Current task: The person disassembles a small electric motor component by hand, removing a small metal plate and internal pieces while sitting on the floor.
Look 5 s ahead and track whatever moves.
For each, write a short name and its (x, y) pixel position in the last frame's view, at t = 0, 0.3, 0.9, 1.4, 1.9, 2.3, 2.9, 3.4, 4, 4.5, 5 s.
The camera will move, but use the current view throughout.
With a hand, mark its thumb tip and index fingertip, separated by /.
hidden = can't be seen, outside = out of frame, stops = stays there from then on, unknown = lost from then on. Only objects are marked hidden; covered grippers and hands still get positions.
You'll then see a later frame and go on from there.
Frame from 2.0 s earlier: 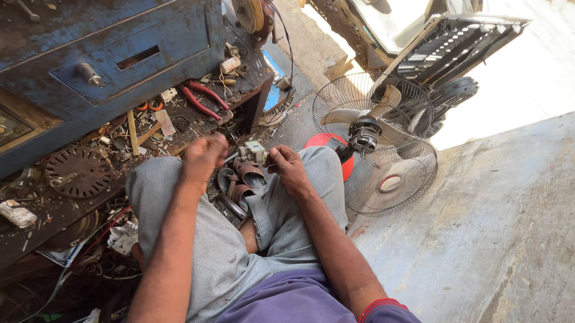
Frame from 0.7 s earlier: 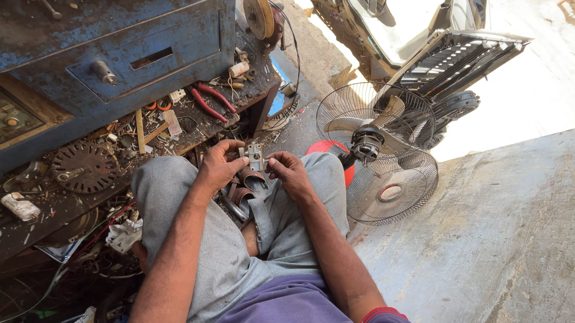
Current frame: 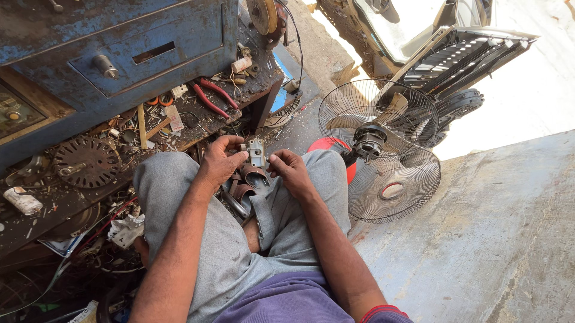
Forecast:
right hand: (273, 157)/(269, 160) (275, 152)/(274, 167) (271, 155)/(269, 163) (267, 162)/(266, 161) (269, 159)/(267, 165) (271, 157)/(269, 167) (267, 162)/(266, 168) (265, 166)/(262, 165) (266, 167)/(264, 171) stops

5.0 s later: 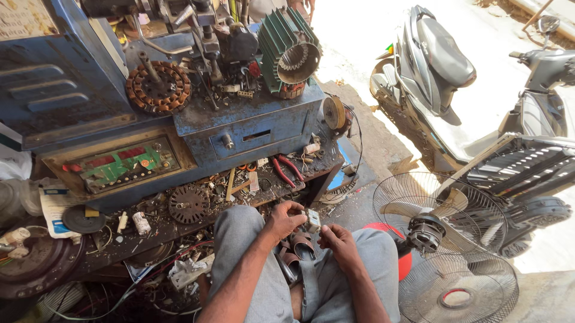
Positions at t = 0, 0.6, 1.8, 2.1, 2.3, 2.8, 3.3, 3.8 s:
left hand: (305, 217)/(303, 209) (306, 215)/(304, 216) (300, 207)/(299, 221) (279, 193)/(295, 199) (305, 214)/(301, 224) (306, 221)/(304, 212) stops

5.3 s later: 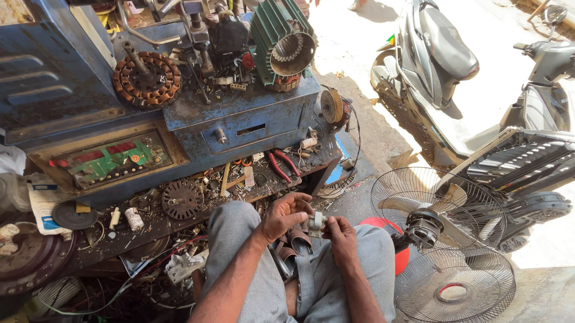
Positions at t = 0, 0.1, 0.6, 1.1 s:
left hand: (304, 216)/(310, 200) (300, 211)/(306, 198) (297, 200)/(305, 200) (304, 213)/(306, 206)

